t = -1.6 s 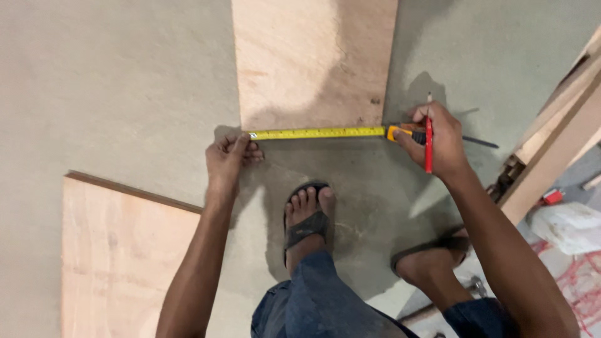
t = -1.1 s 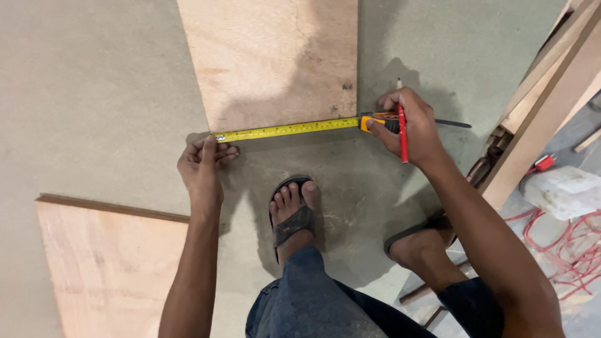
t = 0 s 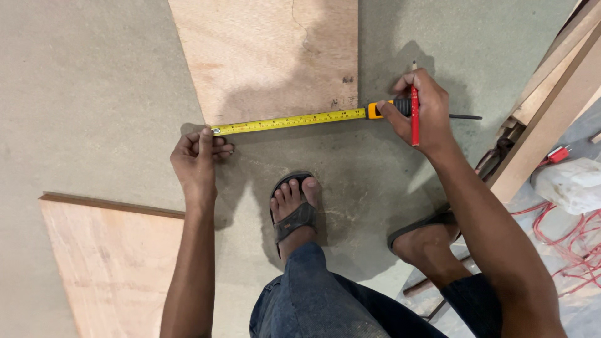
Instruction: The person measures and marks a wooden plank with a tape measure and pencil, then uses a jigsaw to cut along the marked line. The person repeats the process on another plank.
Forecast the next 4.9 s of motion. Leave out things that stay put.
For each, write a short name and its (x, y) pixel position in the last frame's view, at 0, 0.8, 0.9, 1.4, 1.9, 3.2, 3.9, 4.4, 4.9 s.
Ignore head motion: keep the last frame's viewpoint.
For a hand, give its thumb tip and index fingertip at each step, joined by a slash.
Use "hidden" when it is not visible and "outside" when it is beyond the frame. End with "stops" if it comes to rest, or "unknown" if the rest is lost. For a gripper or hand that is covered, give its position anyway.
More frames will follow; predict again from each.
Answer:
yellow and black tape measure: (389, 109) (385, 111) (384, 112) (384, 103) (384, 106) outside outside outside outside
red pencil: (415, 109) (411, 111) (411, 111) (410, 103) (410, 106) outside outside outside outside
small square plywood board: (272, 47) (272, 47) (272, 47) (272, 47) (272, 47) outside (269, 67) (265, 83) (265, 83)
left hand: (206, 128)/(212, 134) (203, 129)/(207, 135) (203, 129)/(206, 136) (301, 143)/(295, 117) (307, 142)/(305, 116) outside (293, 53)/(270, 4) (277, 38)/outside (273, 36)/outside
right hand: (379, 103)/(398, 91) (377, 104)/(396, 92) (376, 104)/(395, 93) (375, 97)/(393, 85) (374, 98)/(392, 87) outside outside outside outside

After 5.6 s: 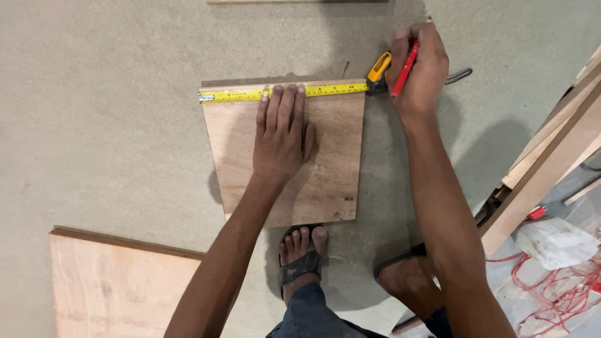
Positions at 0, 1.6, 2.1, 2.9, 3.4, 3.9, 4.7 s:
yellow and black tape measure: (382, 71) (405, 88) (403, 79) stops
red pencil: (408, 64) (491, 95) (379, 97) (379, 102) (371, 99) (373, 99) (376, 97)
right hand: (404, 31)/(407, 43) (407, 72)/(407, 73) (355, 97)/(354, 94) (356, 101)/(350, 95) (348, 101)/(347, 97) stops

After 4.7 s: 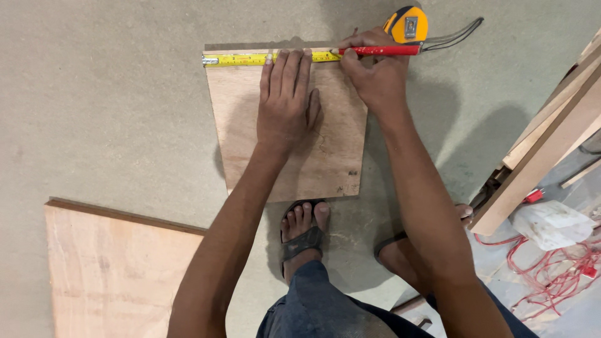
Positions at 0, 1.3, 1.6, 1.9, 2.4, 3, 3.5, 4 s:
yellow and black tape measure: (407, 26) (402, 25) (412, 76) (445, 100) (462, 178) (390, 230) (368, 232) (368, 232)
red pencil: (376, 51) (421, 18) (433, 77) (465, 107) (463, 188) (389, 228) (404, 241) (391, 270)
left hand: (315, 91)/(305, 51) (315, 79)/(304, 34) (283, 108)/(261, 74) (277, 133)/(246, 103) (354, 97)/(342, 57) (366, 84)/(369, 45) (367, 89)/(387, 61) (410, 200)/(430, 178)
right hand: (348, 53)/(345, 47) (393, 51)/outside (398, 93)/(427, 46) (422, 105)/(463, 76) (442, 173)/(469, 179) (383, 213)/(400, 213) (404, 228)/(422, 225) (394, 256)/(416, 243)

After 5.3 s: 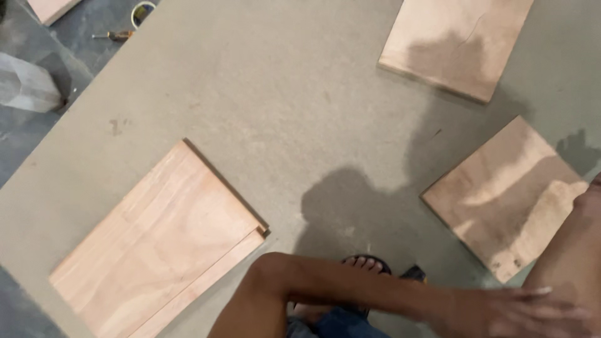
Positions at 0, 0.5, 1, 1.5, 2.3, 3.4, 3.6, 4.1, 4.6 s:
red pencil: hidden outside outside outside hidden hidden outside (465, 314) (484, 312)
dark metal try square: outside outside outside outside outside outside outside (520, 285) (490, 269)
left hand: outside outside outside outside (495, 328)/(527, 328) (435, 236)/(473, 201) (461, 297)/(515, 261) (444, 269)/(467, 254) (442, 255)/(459, 242)
right hand: outside/(592, 201) outside outside outside outside outside outside (473, 289)/(478, 291) (480, 289)/(500, 292)

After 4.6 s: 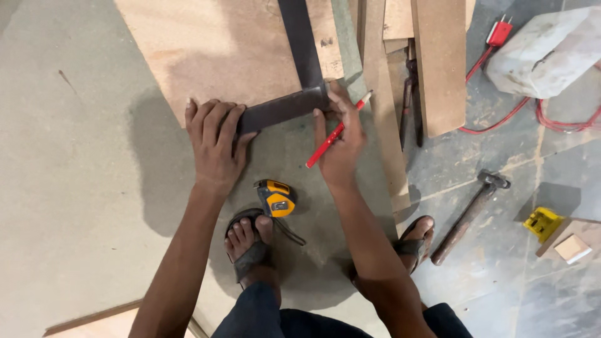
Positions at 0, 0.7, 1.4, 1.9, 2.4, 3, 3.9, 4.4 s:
red pencil: (338, 131) (344, 133) (342, 133) (344, 133) (362, 106) (358, 102) (335, 71) (304, 100)
small square plywood board: (225, 39) (225, 39) (225, 39) (225, 39) (225, 39) (225, 39) (226, 56) (220, 73)
dark metal try square: (306, 75) (309, 72) (308, 72) (309, 72) (304, 75) (305, 73) (138, 160) (30, 138)
left hand: (254, 131)/(241, 107) (258, 138)/(241, 114) (257, 136)/(240, 114) (258, 136)/(239, 113) (255, 134)/(237, 113) (254, 132)/(237, 110) (147, 241)/(123, 234) (253, 218)/(226, 199)
right hand: (318, 110)/(331, 91) (319, 113)/(332, 98) (316, 113)/(326, 100) (318, 112)/(328, 99) (345, 92)/(341, 72) (337, 95)/(341, 95) (332, 54)/(328, 32) (287, 94)/(291, 75)

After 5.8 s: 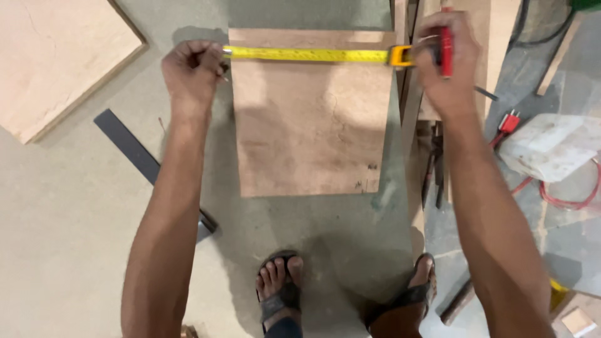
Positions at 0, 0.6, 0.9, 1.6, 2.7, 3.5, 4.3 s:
yellow and black tape measure: (413, 55) (423, 36) (404, 81) (324, 284) stops
red pencil: (446, 47) (461, 31) (447, 81) (333, 251) (335, 236) stops
small square plywood board: (311, 113) (311, 113) (311, 113) (307, 117) (383, 51) (388, 41) (388, 41)
long brown wooden strip: (470, 19) (470, 19) (470, 19) hidden (524, 52) (495, 135) (483, 27)
left hand: (223, 48)/(225, 49) (217, 30)/(215, 37) (224, 48)/(221, 51) (280, 158)/(271, 130) (355, 102)/(352, 69) (401, 77)/(403, 45) (423, 9)/outside
right hand: (420, 45)/(425, 31) (432, 22)/(442, 14) (415, 81)/(422, 67) (334, 257)/(323, 237) (467, 97)/(528, 73) (472, 228)/(477, 222) (447, 167)/(449, 153)

